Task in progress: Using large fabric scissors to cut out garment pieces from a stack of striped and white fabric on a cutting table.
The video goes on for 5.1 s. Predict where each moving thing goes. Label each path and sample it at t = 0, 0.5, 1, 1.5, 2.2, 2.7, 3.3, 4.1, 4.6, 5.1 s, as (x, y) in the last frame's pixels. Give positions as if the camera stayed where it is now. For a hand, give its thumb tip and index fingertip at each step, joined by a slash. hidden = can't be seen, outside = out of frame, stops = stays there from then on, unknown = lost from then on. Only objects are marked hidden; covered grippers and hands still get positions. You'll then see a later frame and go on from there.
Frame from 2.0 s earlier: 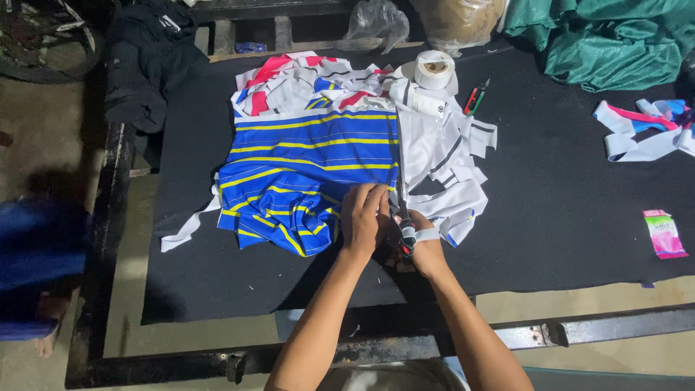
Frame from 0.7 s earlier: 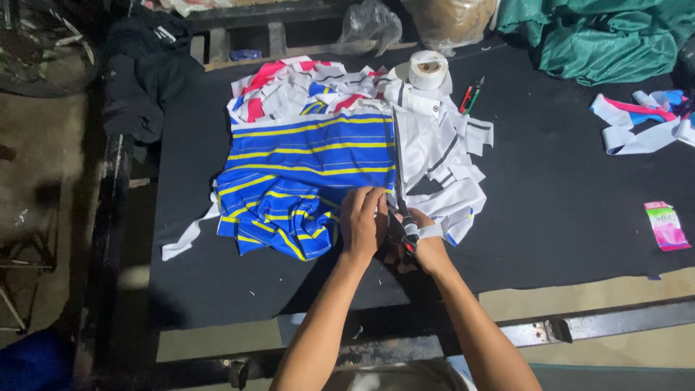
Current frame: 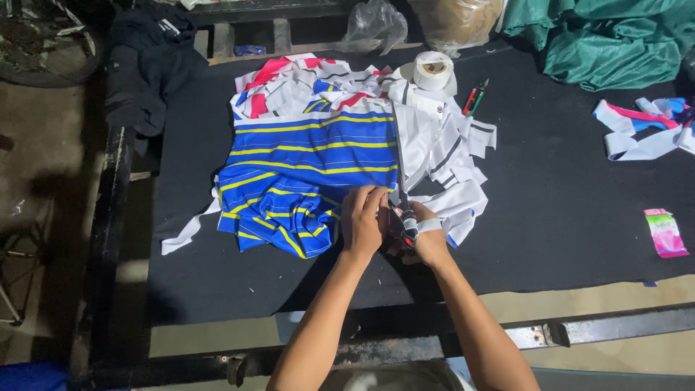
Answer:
large fabric scissors: (403, 193) (404, 195) (409, 205) (403, 191) (405, 188) (408, 196) (418, 216) (406, 207) (396, 211) (387, 215)
blue fabric with yellow stripes: (309, 175) (311, 174) (308, 175) (308, 178) (309, 180) (310, 183) (311, 188) (308, 188) (299, 186) (294, 187)
left hand: (384, 197)/(387, 194) (383, 196)/(388, 192) (386, 198)/(389, 191) (378, 197)/(384, 191) (381, 206)/(385, 201) (386, 214)/(389, 208) (393, 220)/(393, 220) (380, 204)/(384, 191) (374, 145)/(373, 145) (349, 145)/(355, 152)
right hand: (392, 217)/(392, 208) (397, 213)/(393, 208) (395, 216)/(393, 206) (388, 218)/(392, 209) (395, 218)/(393, 206) (393, 222)/(395, 202) (413, 243)/(407, 228) (388, 240)/(398, 209) (393, 253)/(385, 227) (399, 265)/(379, 241)

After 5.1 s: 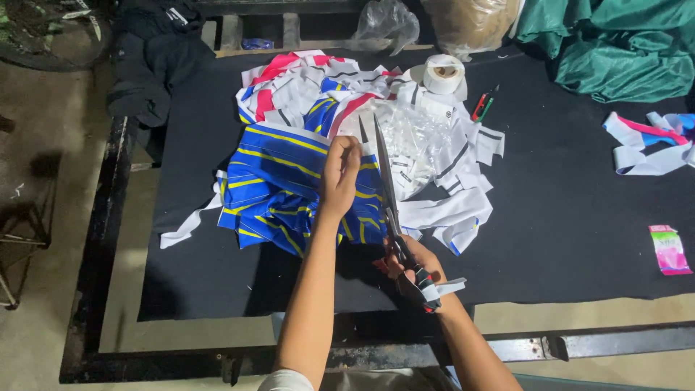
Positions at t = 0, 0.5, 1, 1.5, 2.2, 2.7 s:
right hand: (402, 271)/(382, 244) (396, 271)/(386, 248) (387, 273)/(384, 252) (384, 272)/(385, 258) (387, 261)/(385, 245) (395, 261)/(393, 237)

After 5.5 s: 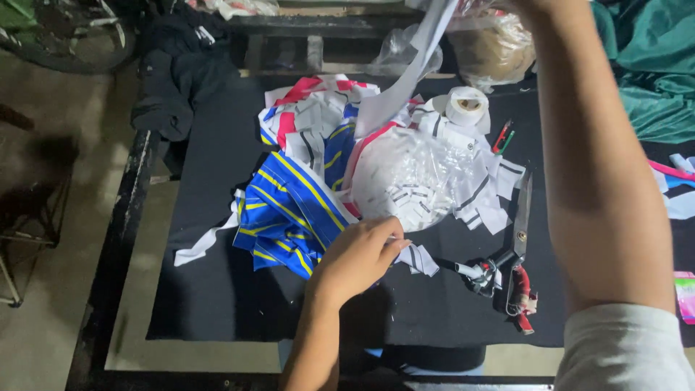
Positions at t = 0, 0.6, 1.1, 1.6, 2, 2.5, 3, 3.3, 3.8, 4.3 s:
blue fabric with yellow stripes: (293, 215) (300, 217) (311, 235) (374, 132) (435, 173) (426, 184) (425, 182) (426, 184) (426, 174) (425, 176)
left hand: (402, 244)/(400, 245) (406, 222)/(406, 220) (467, 236)/(465, 234) unknown

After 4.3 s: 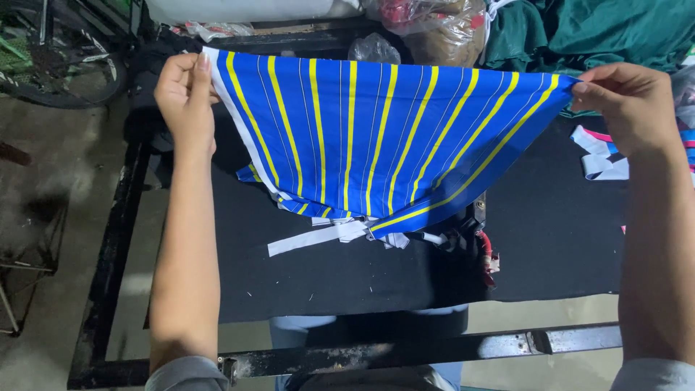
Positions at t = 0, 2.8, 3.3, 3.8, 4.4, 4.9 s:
blue fabric with yellow stripes: (375, 139) (428, 122) (414, 172) (407, 180) (404, 176) (398, 156)
left hand: (204, 60)/(208, 67) (263, 38)/(262, 31) (314, 69)/(308, 60) (315, 195)/(308, 197) (307, 189)/(311, 191) (329, 186)/(307, 168)

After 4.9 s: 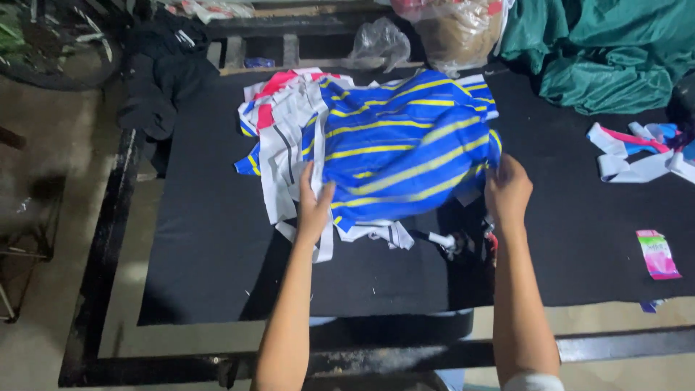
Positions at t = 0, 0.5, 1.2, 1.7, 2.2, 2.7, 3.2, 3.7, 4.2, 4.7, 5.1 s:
large fabric scissors: (476, 236) (488, 214) (530, 208) (479, 201) (473, 199) (474, 202) (477, 216) stops
left hand: (334, 182)/(312, 162) (340, 189)/(320, 179) (338, 184)/(331, 183) (347, 188)/(340, 176) (360, 208)/(337, 163) (352, 201)/(336, 204) (356, 208)/(346, 215) (360, 223)/(346, 239) (374, 213)/(366, 230) (366, 202)/(364, 217) (365, 202)/(374, 230)
right hand: (490, 171)/(493, 160) (479, 206)/(502, 209) (522, 201)/(541, 203) (469, 206)/(484, 198) (449, 207)/(448, 202) (458, 205)/(459, 194) (397, 246)/(396, 231) (388, 247)/(389, 236) (393, 229)/(391, 231) (412, 228)/(403, 224) (417, 224)/(405, 221)

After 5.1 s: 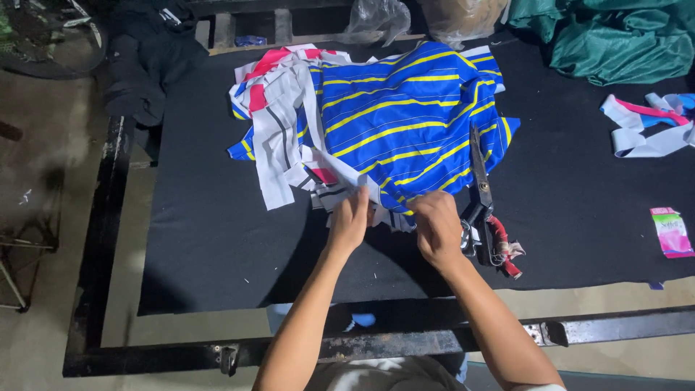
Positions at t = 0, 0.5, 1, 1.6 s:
left hand: (364, 188)/(374, 216) (371, 184)/(375, 198) (369, 185)/(369, 194) (374, 193)/(370, 183)
right hand: (419, 210)/(406, 208) (414, 210)/(404, 208) (404, 219)/(399, 214) (466, 239)/(486, 237)

